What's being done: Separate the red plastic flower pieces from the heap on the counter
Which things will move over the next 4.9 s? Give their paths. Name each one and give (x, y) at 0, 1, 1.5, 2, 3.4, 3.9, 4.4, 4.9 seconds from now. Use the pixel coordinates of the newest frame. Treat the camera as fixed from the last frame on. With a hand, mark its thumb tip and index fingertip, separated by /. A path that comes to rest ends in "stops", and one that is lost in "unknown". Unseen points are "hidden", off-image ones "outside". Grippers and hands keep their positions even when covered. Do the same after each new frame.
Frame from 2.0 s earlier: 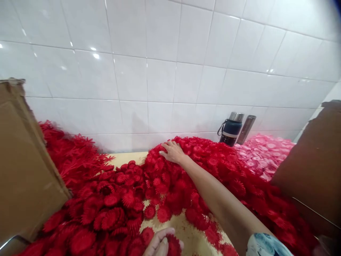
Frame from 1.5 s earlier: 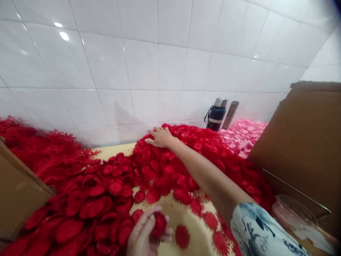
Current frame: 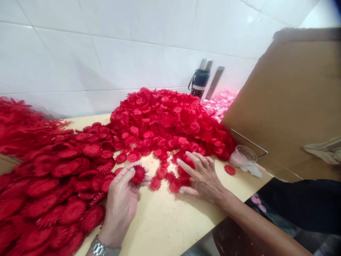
stack of red flower pieces: (138, 174) hidden hidden (137, 174) (126, 173) (128, 174) (130, 174) (112, 171)
handful of red flower pieces: (181, 174) (201, 147) (182, 81) hidden hidden hidden hidden hidden
right hand: (181, 190)/(178, 162) (200, 144)/(194, 148) (181, 84)/(182, 85) (173, 96)/(175, 84) unknown

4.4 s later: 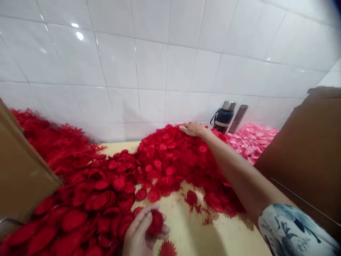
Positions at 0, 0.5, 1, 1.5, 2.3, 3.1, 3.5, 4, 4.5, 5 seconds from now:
stack of red flower pieces: (155, 223) (140, 215) (141, 216) (147, 216) (179, 244) (180, 247) (182, 254) (177, 253) (178, 247) (177, 246)
left hand: (157, 212)/(156, 209) (140, 208)/(142, 199) (142, 209)/(143, 201) (146, 209)/(149, 202) (184, 224)/(183, 232) (178, 236)/(183, 232) (186, 246)/(189, 232) (181, 247)/(182, 239) (181, 244)/(186, 234) (177, 243)/(178, 233)
right hand: (179, 127)/(183, 126) (172, 218)/(168, 211) (174, 185)/(173, 189) (166, 173)/(163, 176) (188, 230)/(192, 233) (195, 208)/(194, 206) (183, 238)/(187, 250) (195, 210)/(197, 219) (180, 246)/(184, 249) (200, 195)/(198, 189)

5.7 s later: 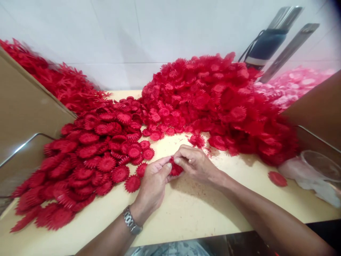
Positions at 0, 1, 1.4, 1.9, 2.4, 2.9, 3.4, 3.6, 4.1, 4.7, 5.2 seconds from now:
left hand: (178, 163)/(180, 154) (177, 163)/(180, 154) (174, 163)/(178, 155) (176, 163)/(180, 154) (171, 159)/(173, 155) (179, 165)/(180, 154) (177, 165)/(180, 153) (179, 166)/(182, 155) (174, 163)/(177, 155) (177, 164)/(179, 154) (175, 165)/(176, 160)
right hand: (176, 158)/(178, 166) (175, 163)/(177, 167) (185, 149)/(185, 157) (173, 164)/(177, 168) (199, 135)/(197, 129) (177, 156)/(180, 162) (175, 162)/(175, 162) (173, 159)/(175, 166) (179, 155)/(179, 154) (176, 157)/(176, 165) (184, 150)/(183, 153)

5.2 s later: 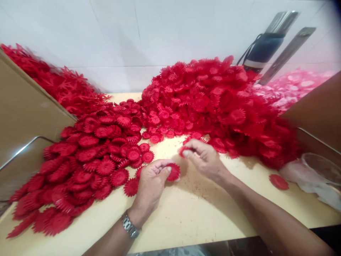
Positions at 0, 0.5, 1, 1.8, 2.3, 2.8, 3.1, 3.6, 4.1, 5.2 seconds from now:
stack of red flower pieces: (173, 172) (162, 173) (165, 166) (165, 171) (168, 172) (169, 181) (174, 174) (170, 178) (170, 179) (172, 173)
red flower piece: (184, 151) (184, 156) (189, 147) (178, 158) hidden hidden hidden hidden hidden hidden
left hand: (174, 168)/(175, 163) (173, 165)/(172, 164) (169, 163)/(167, 164) (176, 170)/(175, 160) (174, 166)/(172, 169) (172, 161)/(173, 177) (181, 172)/(179, 171) (176, 166)/(170, 178) (176, 166)/(175, 178) (178, 169)/(172, 174)
right hand: (183, 153)/(183, 156) (179, 156)/(187, 161) (188, 145)/(191, 155) (176, 158)/(178, 163) (195, 138)/(197, 128) (171, 172)/(177, 173) (178, 163)/(181, 169) (189, 148)/(186, 148) (191, 144)/(191, 148) (196, 145)/(195, 152)

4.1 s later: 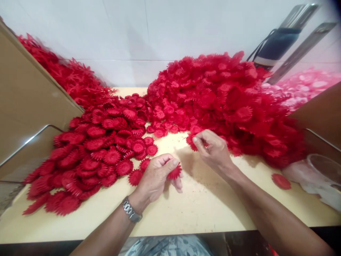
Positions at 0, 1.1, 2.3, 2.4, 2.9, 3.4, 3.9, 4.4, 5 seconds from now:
stack of red flower pieces: (174, 170) (176, 165) (173, 167) (173, 167) (176, 166) (174, 166) (175, 168) (175, 166) (176, 162)
right hand: (196, 138)/(195, 143) (200, 140)/(199, 146) (204, 133)/(202, 127) (199, 137)/(195, 132) (181, 155)/(185, 162) (186, 151)/(186, 151) (197, 138)/(194, 139) (180, 161)/(181, 161) (189, 152)/(186, 157)

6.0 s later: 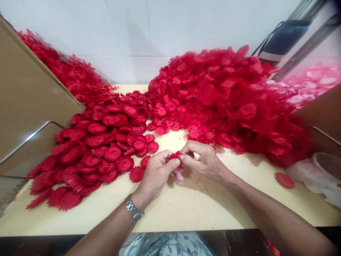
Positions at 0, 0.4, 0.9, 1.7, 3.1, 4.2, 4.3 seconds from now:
stack of red flower pieces: (176, 160) (172, 159) (170, 161) (172, 162) (174, 155) (181, 152) (180, 153)
left hand: (184, 160)/(180, 163) (178, 156)/(175, 162) (178, 155)/(172, 162) (177, 154)/(172, 163) (173, 152)/(167, 159) (178, 154)/(178, 157) (179, 153)/(178, 154)
right hand: (183, 156)/(185, 161) (203, 135)/(202, 141) (183, 153)/(184, 157) (181, 154)/(185, 162) (203, 133)/(199, 136) (185, 150)/(192, 162) (183, 152)/(190, 162)

